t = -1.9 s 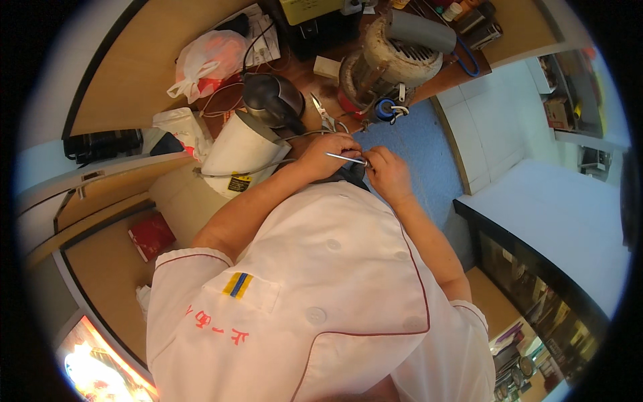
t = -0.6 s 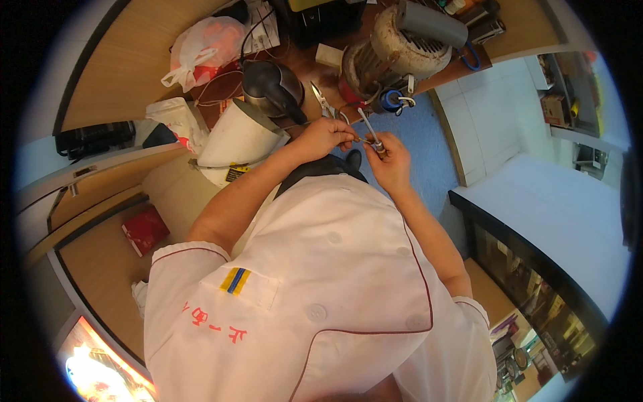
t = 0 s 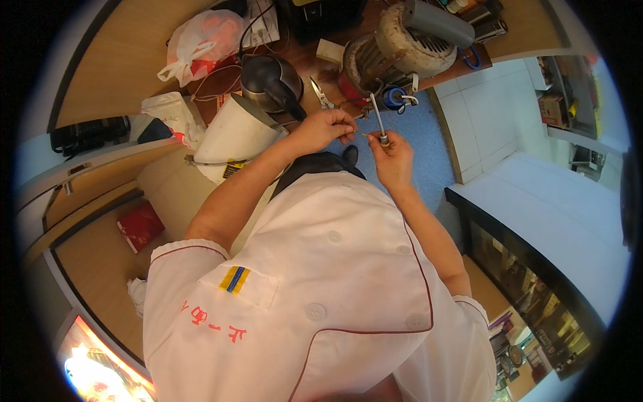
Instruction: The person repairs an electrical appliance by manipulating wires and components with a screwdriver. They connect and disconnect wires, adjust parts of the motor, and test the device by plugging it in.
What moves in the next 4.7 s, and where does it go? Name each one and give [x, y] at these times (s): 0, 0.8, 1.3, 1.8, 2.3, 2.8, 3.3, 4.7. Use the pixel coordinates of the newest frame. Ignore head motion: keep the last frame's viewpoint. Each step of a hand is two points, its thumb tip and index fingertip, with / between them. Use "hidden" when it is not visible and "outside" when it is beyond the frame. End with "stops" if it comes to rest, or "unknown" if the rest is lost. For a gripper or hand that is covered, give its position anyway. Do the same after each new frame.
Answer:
wooden-handled screwdriver: [384, 136] [383, 135] [369, 138] [377, 131] [376, 130] [370, 137] [384, 158] [364, 121]
knotted grey power cord with yellow wire: [350, 131] [348, 131] [340, 126] [340, 129] [338, 129] [343, 133] [345, 136] [342, 116]
left hand: [350, 129]/[355, 129] [350, 130]/[353, 130] [350, 132]/[352, 129] [348, 135]/[350, 130] [348, 133]/[350, 128] [347, 138]/[350, 135] [342, 144]/[350, 133] [365, 121]/[365, 120]
right hand: [370, 138]/[373, 139] [368, 138]/[372, 139] [364, 139]/[366, 133] [360, 135]/[362, 141] [357, 133]/[360, 137] [358, 138]/[363, 137] [373, 165]/[374, 163] [365, 128]/[351, 124]

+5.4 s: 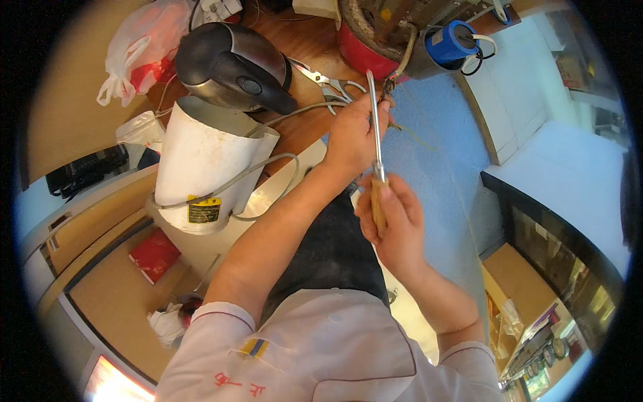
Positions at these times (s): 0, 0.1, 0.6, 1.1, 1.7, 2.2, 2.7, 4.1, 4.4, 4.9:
wooden-handled screwdriver: [379, 171] [399, 192] [426, 174] [396, 155] [368, 114] [394, 117] [411, 111] [409, 102] [442, 93] [466, 90]
knotted grey power cord with yellow wire: [376, 117] [370, 111] [383, 119] [389, 115] [369, 113] stops
left hand: [385, 105]/[387, 109] [381, 100]/[384, 104] [343, 69]/[347, 70] [343, 133]/[323, 108] [333, 109]/[320, 92] [303, 124]/[301, 121] [414, 78]/[377, 44] [412, 60]/[371, 34] [409, 56]/[369, 36] [408, 53]/[370, 34]
right hand: [383, 183]/[366, 187] [399, 204]/[387, 203] [426, 186]/[415, 180] [400, 169]/[398, 161] [376, 127]/[373, 117] [404, 132]/[405, 118] [412, 127]/[420, 115] [411, 118]/[418, 105] [447, 114]/[456, 103] [464, 107]/[481, 105]

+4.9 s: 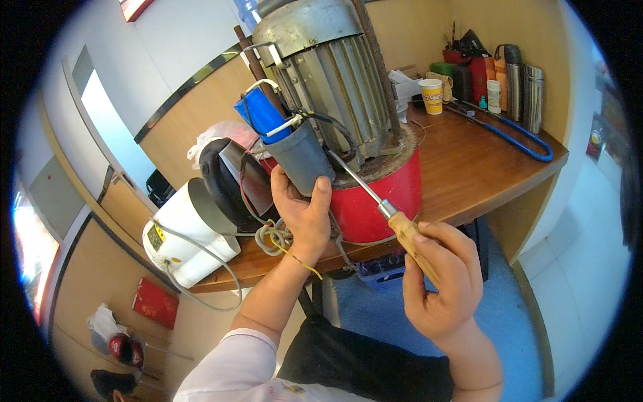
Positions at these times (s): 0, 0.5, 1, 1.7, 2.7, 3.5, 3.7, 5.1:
wooden-handled screwdriver: [387, 209] [372, 182] [376, 200] [400, 265] [430, 156] [399, 106] [404, 108] [344, 66]
left hand: [324, 175]/[294, 157] [318, 174]/[292, 161] [317, 174]/[291, 155] [311, 172]/[285, 151] [327, 185]/[301, 160] [330, 189]/[305, 154] [340, 187]/[308, 152] [330, 191]/[303, 145]
right hand: [408, 254]/[417, 232] [398, 227]/[403, 201] [399, 256]/[399, 246] [404, 304]/[425, 298] [391, 174]/[398, 162] [358, 129]/[367, 125] [364, 133]/[376, 128] [314, 103]/[330, 94]

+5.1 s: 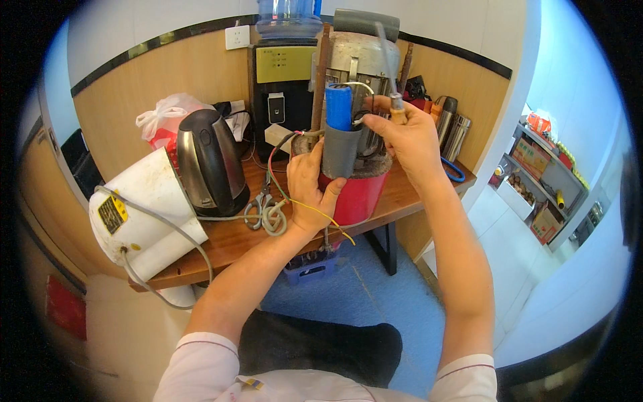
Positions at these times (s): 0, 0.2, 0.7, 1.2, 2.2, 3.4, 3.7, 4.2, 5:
wooden-handled screwdriver: [396, 100] [398, 93] [412, 107] [407, 100] [410, 256] [397, 177] hidden hidden hidden
blue cylindrical capacitor: [339, 107] [343, 106] [368, 107] [348, 107] stops
left hand: [350, 180]/[320, 139] [352, 180]/[323, 139] [351, 179]/[322, 138] [351, 178]/[324, 138] [350, 178]/[324, 147] [274, 226]/[259, 201] [279, 227]/[262, 189] [285, 231]/[278, 209] [282, 229]/[279, 218]
right hand: [368, 115]/[370, 111] [371, 106]/[375, 108] [386, 105]/[386, 106] [375, 106]/[382, 109] [392, 249]/[390, 260] [400, 183]/[400, 173] [393, 179]/[390, 174] stops

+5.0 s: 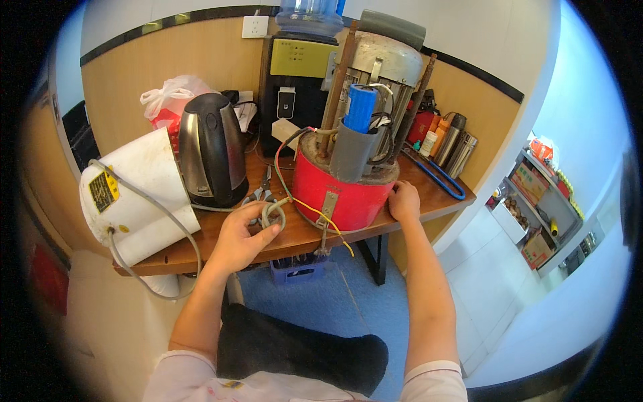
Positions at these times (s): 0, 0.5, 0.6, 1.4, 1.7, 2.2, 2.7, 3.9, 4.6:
wooden-handled screwdriver: hidden hidden hidden hidden hidden [433, 225] [505, 391] [411, 82] [421, 74]
knotted grey power cord with yellow wire: [272, 215] [272, 215] [273, 214] [275, 211] [281, 227] [273, 187] [298, 191] [346, 31] [372, 33]
left hand: [279, 228]/[277, 216] [279, 228]/[278, 217] [278, 226]/[277, 216] [269, 224]/[267, 216] [276, 244]/[271, 233] [285, 238]/[283, 200] [304, 229]/[307, 229] [337, 59]/[341, 59] [370, 42]/[371, 44]
right hand: [391, 188]/[391, 184] [392, 188]/[391, 184] [393, 188]/[392, 183] [396, 189]/[397, 184] [400, 204]/[400, 201] [428, 234]/[428, 228] [494, 394]/outside [381, 77]/[389, 88] [394, 72]/[397, 83]

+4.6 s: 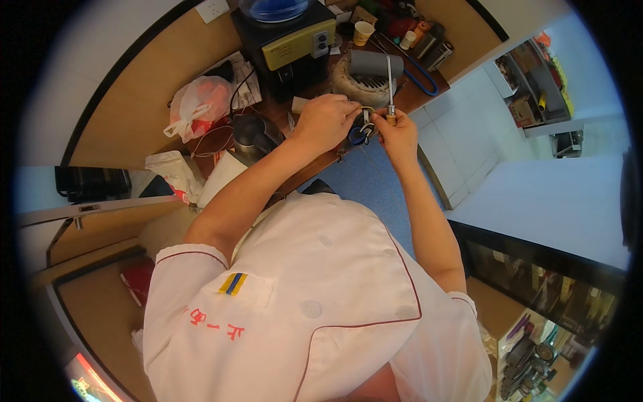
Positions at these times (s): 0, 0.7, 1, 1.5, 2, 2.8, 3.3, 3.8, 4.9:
wooden-handled screwdriver: [391, 109] [389, 113] [383, 116] [381, 123] [380, 128] [385, 114] [369, 114] [412, 175] [398, 178]
knotted grey power cord with yellow wire: [360, 109] [361, 112] [359, 114] [355, 114] [353, 119] [353, 130] [348, 130] [343, 130] [328, 152]
left hand: [358, 112]/[359, 106] [357, 115]/[357, 109] [355, 118]/[355, 111] [353, 120]/[354, 112] [355, 122]/[355, 116] [350, 136]/[357, 126] [352, 143]/[359, 131] [353, 132]/[349, 120] [349, 123]/[346, 125]
right hand: [374, 114]/[375, 116] [372, 117]/[374, 119] [369, 122]/[371, 124] [362, 129]/[368, 126] [363, 133]/[365, 134] [368, 121]/[373, 124] [362, 121]/[365, 118] [399, 174]/[400, 177] [390, 183]/[390, 184]

